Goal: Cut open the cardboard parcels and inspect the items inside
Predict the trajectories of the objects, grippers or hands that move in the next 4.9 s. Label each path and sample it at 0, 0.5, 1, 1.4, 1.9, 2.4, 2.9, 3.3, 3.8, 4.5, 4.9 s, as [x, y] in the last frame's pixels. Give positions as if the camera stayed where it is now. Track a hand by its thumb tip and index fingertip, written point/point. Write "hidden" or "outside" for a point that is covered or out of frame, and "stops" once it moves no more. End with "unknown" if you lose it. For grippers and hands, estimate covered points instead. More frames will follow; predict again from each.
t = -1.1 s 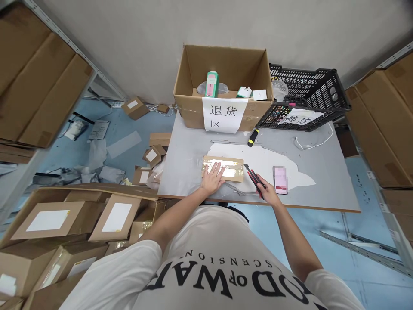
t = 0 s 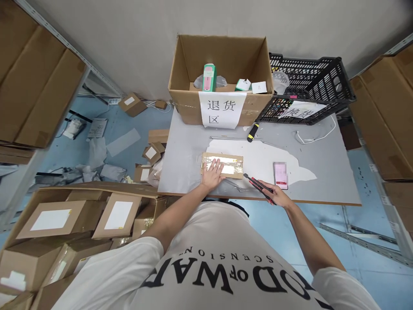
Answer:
small taped cardboard parcel: [223, 166] [223, 166] [223, 166] [223, 166] [225, 158] [221, 157] [222, 157] [222, 159] [222, 156] [219, 160] [220, 160]
red and black utility knife: [259, 187] [267, 191] [255, 169] [248, 166] [246, 140] [228, 133] [246, 149] [237, 162] [238, 151] [226, 146] [251, 144]
right hand: [262, 190]/[258, 181] [270, 194]/[268, 184] [253, 171]/[254, 171] [247, 167]/[248, 166] [243, 142]/[244, 140] [227, 135]/[227, 134] [244, 150]/[244, 148] [236, 164]/[235, 162] [236, 153]/[235, 150] [224, 148]/[222, 146] [246, 150]/[247, 144]

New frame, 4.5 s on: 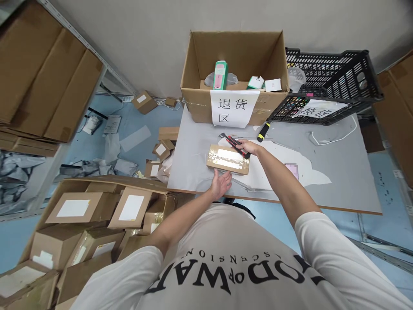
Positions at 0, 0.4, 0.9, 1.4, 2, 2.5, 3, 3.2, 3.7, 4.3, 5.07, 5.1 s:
red and black utility knife: [236, 146] [262, 144] [258, 177] [261, 177] [259, 174] [258, 175] [264, 176] [264, 178] [264, 181] [265, 184] [222, 155] [222, 155]
left hand: [214, 169]/[232, 170] [218, 170]/[216, 156] [220, 172]/[218, 146] [220, 173]/[217, 145] [220, 174]/[217, 145] [220, 173]/[217, 145] [221, 172]/[218, 145] [221, 171]/[218, 146] [221, 171]/[218, 146] [221, 172]/[216, 147] [218, 177]/[221, 165] [218, 177]/[221, 165]
right hand: [234, 147]/[231, 145] [257, 150]/[258, 144] [258, 179]/[259, 168] [261, 178]/[262, 168] [260, 175]/[260, 166] [258, 177]/[258, 167] [263, 179]/[261, 168] [264, 181]/[260, 170] [264, 187]/[259, 175] [268, 192]/[267, 177] [231, 159]/[218, 153] [231, 159]/[218, 154]

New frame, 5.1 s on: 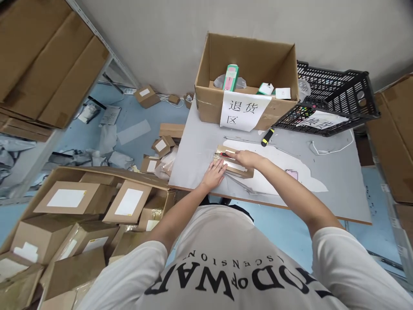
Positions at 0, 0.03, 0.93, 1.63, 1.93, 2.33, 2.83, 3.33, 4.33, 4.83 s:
red and black utility knife: [230, 155] [230, 155] [261, 162] [282, 171] [289, 171] [275, 170] [274, 170] [274, 174] [277, 186] [277, 186]
left hand: [223, 177]/[227, 165] [223, 176]/[227, 165] [222, 176]/[227, 165] [223, 177]/[227, 165] [223, 177]/[227, 165] [225, 179]/[228, 166] [224, 181]/[229, 167] [221, 181]/[229, 167] [221, 182]/[228, 168] [212, 172]/[222, 149]
right hand: [238, 160]/[225, 153] [238, 160]/[225, 154] [265, 169]/[249, 163] [290, 182]/[276, 170] [283, 184]/[282, 171] [264, 183]/[266, 173] [264, 180]/[269, 170] [248, 166]/[246, 156] [250, 151]/[251, 148] [244, 161]/[244, 152]

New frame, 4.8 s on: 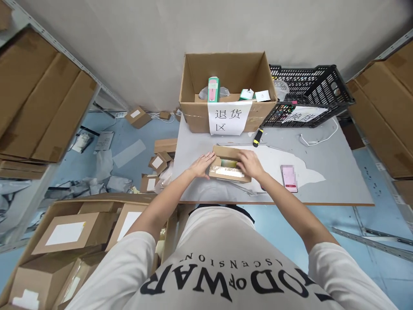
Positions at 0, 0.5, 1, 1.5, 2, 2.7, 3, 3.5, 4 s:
left hand: [209, 180]/[215, 156] [212, 178]/[216, 156] [215, 172]/[217, 156] [225, 174]/[225, 165] [222, 169]/[223, 158] [220, 186]/[211, 160] [221, 185]/[211, 160] [224, 181]/[217, 161] [225, 180]/[218, 167]
right hand: [238, 165]/[237, 155] [240, 181]/[234, 177] [244, 182]/[237, 175] [239, 171]/[237, 168] [242, 171]/[240, 165] [249, 184]/[251, 160] [247, 184]/[252, 159] [239, 164]/[240, 159] unknown

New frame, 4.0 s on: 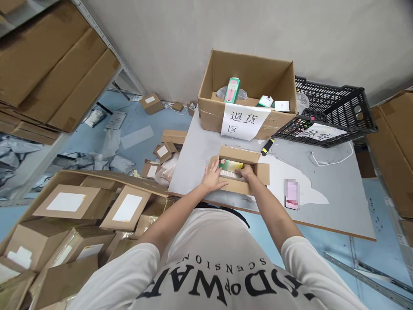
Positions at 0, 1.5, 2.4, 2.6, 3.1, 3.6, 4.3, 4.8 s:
green and yellow booklet: hidden [229, 170] [216, 163] [208, 167] [227, 158] [245, 166] [242, 164] [237, 167]
translucent white wrapping bag: hidden [231, 172] [217, 181] [207, 185] [179, 157] [182, 164] [188, 176] [188, 176]
left hand: [227, 183]/[223, 169] [223, 168]/[226, 168] [207, 168]/[208, 161] [199, 170]/[201, 163] [165, 154]/[167, 156] unknown

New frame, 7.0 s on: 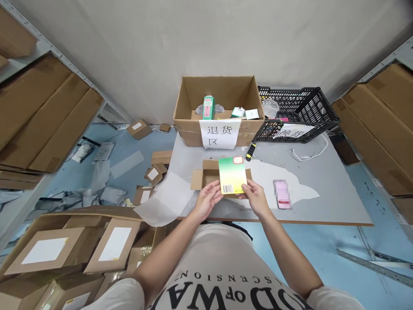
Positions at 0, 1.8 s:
green and yellow booklet: [232, 176] [218, 117]
left hand: [217, 187]/[220, 182] [190, 188]/[190, 184]
right hand: [241, 185]/[238, 177] [266, 161]/[266, 155]

